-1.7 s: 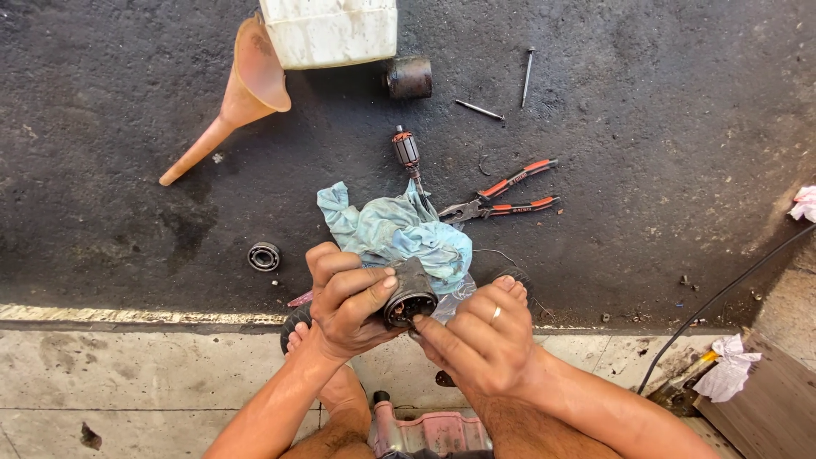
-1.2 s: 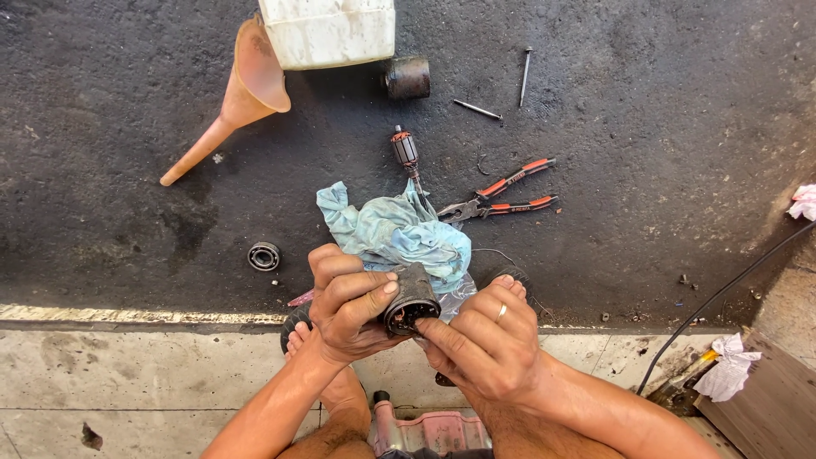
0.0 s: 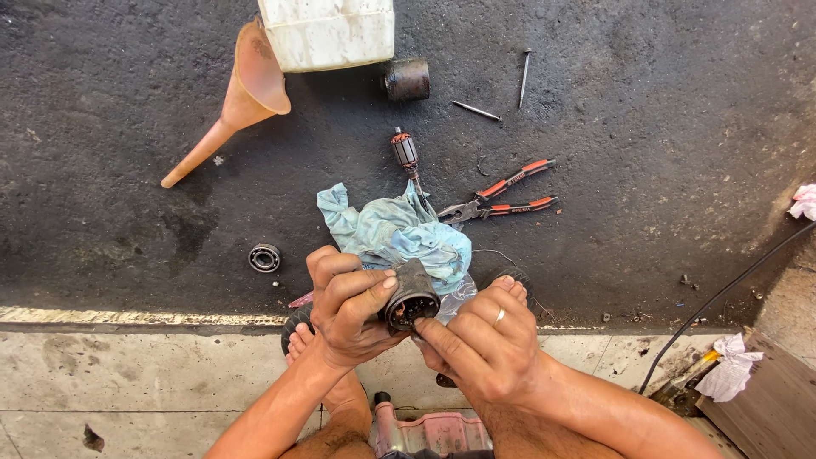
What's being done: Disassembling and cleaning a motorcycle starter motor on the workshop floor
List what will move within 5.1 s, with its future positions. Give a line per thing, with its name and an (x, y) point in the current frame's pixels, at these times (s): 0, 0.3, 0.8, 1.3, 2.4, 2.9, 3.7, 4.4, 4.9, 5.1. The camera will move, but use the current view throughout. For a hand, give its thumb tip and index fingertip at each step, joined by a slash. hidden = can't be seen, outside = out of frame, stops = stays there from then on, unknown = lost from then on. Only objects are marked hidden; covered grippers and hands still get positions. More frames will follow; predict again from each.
round metal starter motor end housing: (409, 297) (414, 295) (414, 277) (418, 278) (429, 263) (403, 270) (402, 282) (404, 286) (399, 263) (402, 259)
light blue patterned rag: (398, 232) (398, 232) (398, 232) (398, 232) (398, 232) (398, 232) (390, 227) (401, 240) (435, 283) (438, 288)
left hand: (422, 290)/(396, 285) (428, 303)/(401, 290) (421, 275)/(408, 271) (415, 271)/(413, 281) (419, 264)/(426, 256) (424, 299)/(407, 245) (410, 322)/(412, 261) (417, 310)/(410, 259) (415, 292)/(403, 241) (413, 284)/(403, 238)
right hand: (422, 329)/(421, 319) (423, 337)/(432, 327) (435, 310)/(439, 303) (432, 311)/(436, 308) (438, 294)/(436, 289) (463, 259)/(467, 244) (445, 295)/(436, 279) (446, 303)/(460, 322) (469, 334)/(447, 317) (455, 343)/(452, 307)

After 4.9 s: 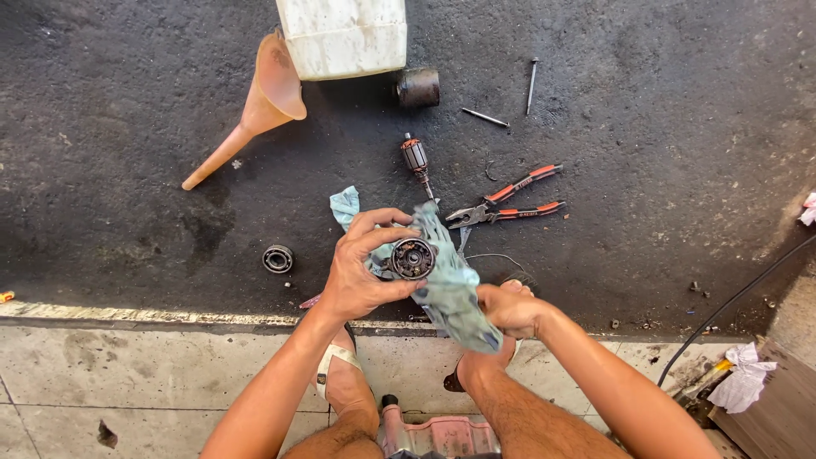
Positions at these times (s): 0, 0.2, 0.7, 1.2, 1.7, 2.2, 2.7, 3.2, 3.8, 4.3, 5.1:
round metal starter motor end housing: (411, 258) (413, 253) (417, 251) (419, 261) (422, 256) (386, 230) (357, 184) (367, 192) stops
light blue patterned rag: (444, 278) (446, 283) (453, 242) (431, 214) (431, 214) (431, 214) (408, 253) (453, 292) (467, 279) (477, 285) (448, 334)
left hand: (427, 287)/(417, 236) (425, 279)/(417, 233) (433, 278)/(423, 237) (430, 284)/(424, 245) (423, 282)/(424, 238) (395, 247)/(388, 210) (367, 200)/(352, 167) (367, 259)/(354, 234) (457, 321)/(473, 290) (458, 341)/(469, 336) (445, 373)/(453, 352)
right hand: (474, 331)/(452, 312) (459, 338)/(458, 303) (495, 253)/(488, 239) (428, 246)/(418, 237) (437, 242)/(430, 220) (449, 237)/(446, 214) (447, 287)/(444, 275) (470, 249)/(455, 246) (433, 272)/(425, 264) (465, 301)/(459, 291) (462, 370)/(453, 353)

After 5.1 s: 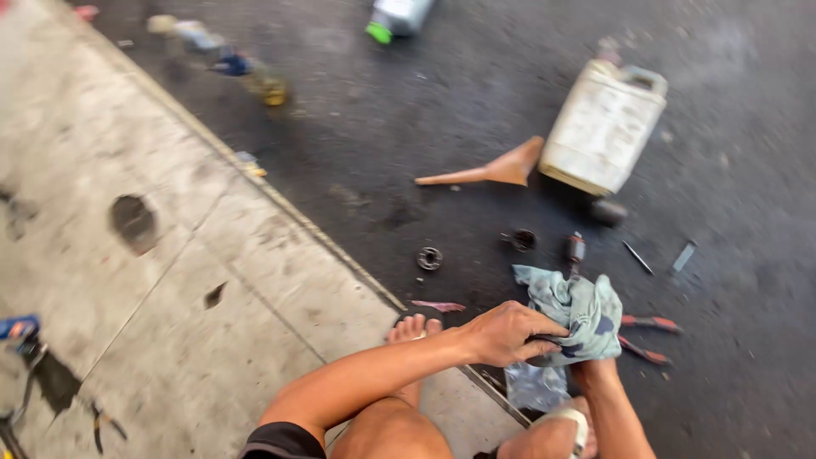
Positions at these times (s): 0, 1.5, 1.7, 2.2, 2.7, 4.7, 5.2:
light blue patterned rag: (574, 315) outside outside outside (98, 457) hidden hidden
long screwdriver with yellow and red handle: hidden (146, 339) (146, 339) (146, 339) (147, 330) (497, 458) (508, 347)
left hand: (555, 344)/(567, 335) outside outside outside (135, 401)/(117, 409) unknown
right hand: (538, 394)/(536, 378) (135, 457)/(143, 444) outside (176, 340)/(174, 334) (136, 340)/(136, 336) outside (474, 366)/(485, 355)

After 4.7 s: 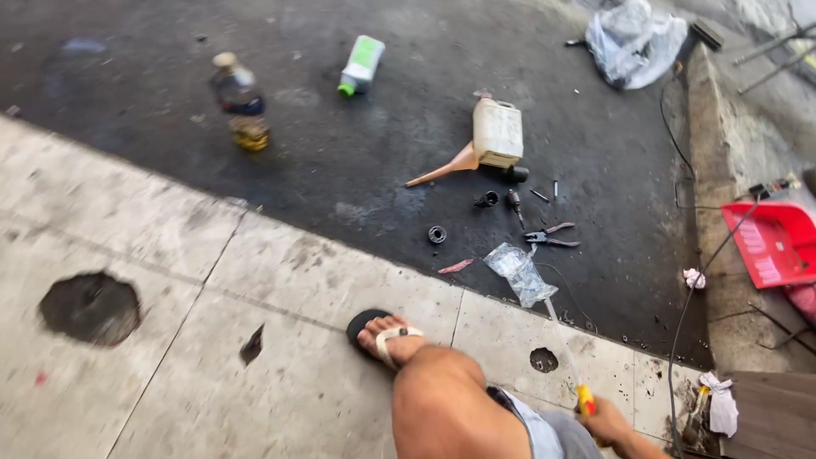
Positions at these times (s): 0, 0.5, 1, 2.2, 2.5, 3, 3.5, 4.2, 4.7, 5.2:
round metal starter motor end housing: (488, 199) (488, 199) (488, 199) (411, 136) (411, 136) (415, 138) (416, 142) (426, 141) stops
long screwdriver with yellow and red handle: (580, 388) (536, 306) (540, 248) (484, 120) (484, 112) (479, 108) (484, 103) (477, 95) (475, 87) (467, 89)
right hand: (568, 415)/(573, 410) (540, 327)/(535, 318) (550, 253)/(549, 244) (499, 113)/(491, 102) (499, 104)/(490, 95) (495, 99)/(483, 90) (503, 93)/(490, 88) (508, 80)/(480, 77) (484, 73)/(484, 71) (482, 72)/(466, 72)

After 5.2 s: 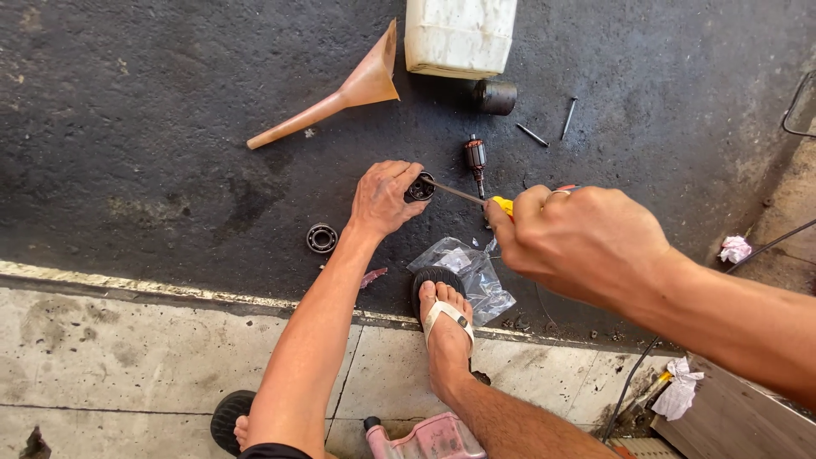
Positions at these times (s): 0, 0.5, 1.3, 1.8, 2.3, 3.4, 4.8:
round metal starter motor end housing: (420, 187) (428, 195) (425, 210) (413, 206) (412, 205) (412, 200) (401, 198)
long screwdriver with yellow and red handle: (498, 205) (466, 207) (414, 223) (443, 207) (472, 201) (472, 193) (460, 195)
left hand: (420, 205)/(418, 172) (429, 211)/(432, 176) (421, 223)/(434, 190) (417, 227)/(420, 187) (416, 224)/(415, 188) (409, 222)/(408, 188) (396, 197)/(394, 190)
right hand: (537, 213)/(501, 190) (527, 228)/(514, 220) (459, 234)/(488, 196) (474, 242)/(500, 162) (443, 210)/(443, 189) (429, 209)/(439, 201) (432, 210)/(428, 185)

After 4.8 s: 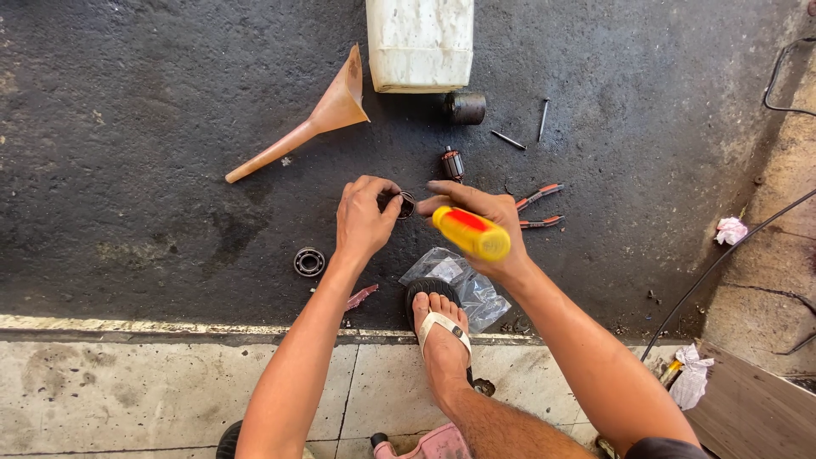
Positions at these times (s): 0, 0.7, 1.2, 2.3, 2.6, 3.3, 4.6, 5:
round metal starter motor end housing: (400, 205) (390, 210) (391, 207) (388, 196) (379, 214) (379, 214) (389, 221) (388, 220)
long screwdriver with yellow and red handle: (449, 221) (426, 201) (409, 194) stops
small carbon brush with copper lead: (407, 198) (345, 183) stops
left hand: (398, 201)/(396, 193) (386, 209)/(385, 196) (376, 203)/(379, 201) (377, 201)/(376, 198) (370, 193)/(370, 185) (348, 237)/(347, 204) (375, 232)/(376, 223) (372, 228)/(369, 223)
right hand: (432, 218)/(428, 194) (442, 226)/(441, 199) (400, 214)/(393, 203) (393, 194)/(387, 187) (397, 192)/(392, 180) (420, 239)/(419, 205) (397, 233)/(418, 220) (393, 231)/(416, 222)

